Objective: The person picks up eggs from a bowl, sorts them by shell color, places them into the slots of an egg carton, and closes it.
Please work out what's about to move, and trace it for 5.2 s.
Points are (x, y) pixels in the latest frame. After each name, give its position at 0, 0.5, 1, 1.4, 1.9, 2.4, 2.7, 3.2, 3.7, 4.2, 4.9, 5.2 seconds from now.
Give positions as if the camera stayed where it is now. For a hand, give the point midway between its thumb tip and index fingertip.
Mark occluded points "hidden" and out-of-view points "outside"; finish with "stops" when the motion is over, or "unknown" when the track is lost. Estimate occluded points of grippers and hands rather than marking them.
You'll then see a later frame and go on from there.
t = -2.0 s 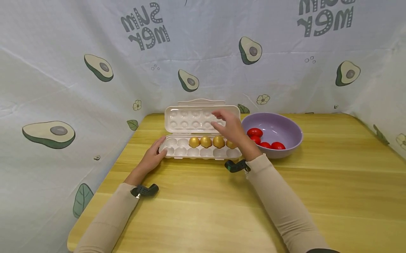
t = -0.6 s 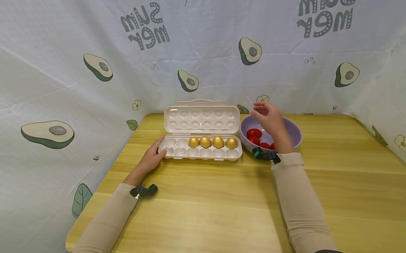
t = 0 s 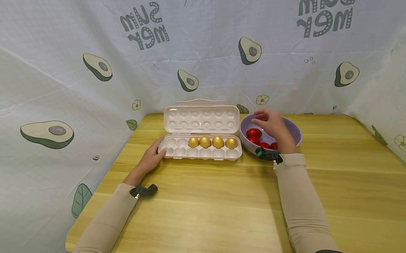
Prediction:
red egg: (254, 134) (254, 134) (252, 133) (252, 132) (254, 132) (254, 132) (255, 132) (255, 130) (255, 126) (255, 124) (253, 120) (252, 119)
right hand: (262, 117) (260, 123) (261, 128) (262, 130) (261, 131) (262, 131) (263, 131) (264, 130) (263, 124) (263, 122) (261, 118) (259, 118)

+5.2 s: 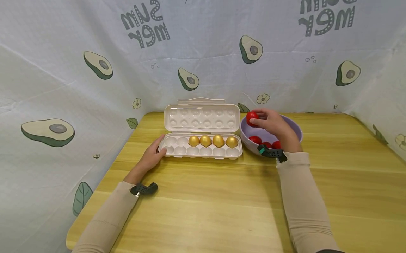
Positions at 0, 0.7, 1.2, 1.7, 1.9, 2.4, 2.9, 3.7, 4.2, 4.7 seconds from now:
red egg: (252, 118) (248, 120) (242, 126) (238, 130) (238, 131) (237, 137) (235, 141) (231, 146) (232, 147) (232, 150)
right hand: (260, 117) (254, 120) (249, 125) (244, 130) (245, 132) (244, 138) (242, 142) (239, 148) stops

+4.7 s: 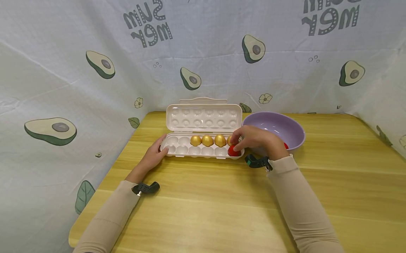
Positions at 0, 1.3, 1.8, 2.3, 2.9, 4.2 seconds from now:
right hand: (241, 149) (242, 142) (247, 133) (253, 131) (258, 133) (263, 139)

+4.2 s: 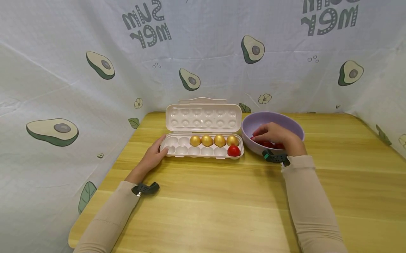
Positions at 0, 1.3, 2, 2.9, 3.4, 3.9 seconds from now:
red egg: (257, 139) (256, 139) (255, 137) (253, 134) (252, 130) (251, 127)
right hand: (262, 139) (261, 141) (261, 140) (259, 136) (258, 132) (257, 129)

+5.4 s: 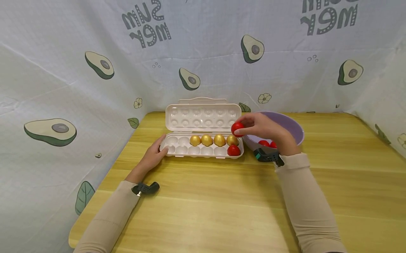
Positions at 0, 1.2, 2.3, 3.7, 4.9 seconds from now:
red egg: (238, 129) (224, 139) (223, 145) (220, 150) (220, 150)
right hand: (243, 130) (231, 140) (228, 146) (228, 148) (238, 138)

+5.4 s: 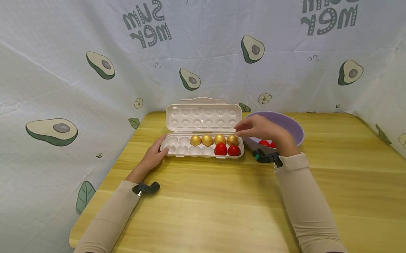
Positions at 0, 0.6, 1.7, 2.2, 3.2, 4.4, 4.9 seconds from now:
right hand: (244, 133) (252, 131) (266, 132) (268, 137) (265, 143) (270, 145) (269, 145)

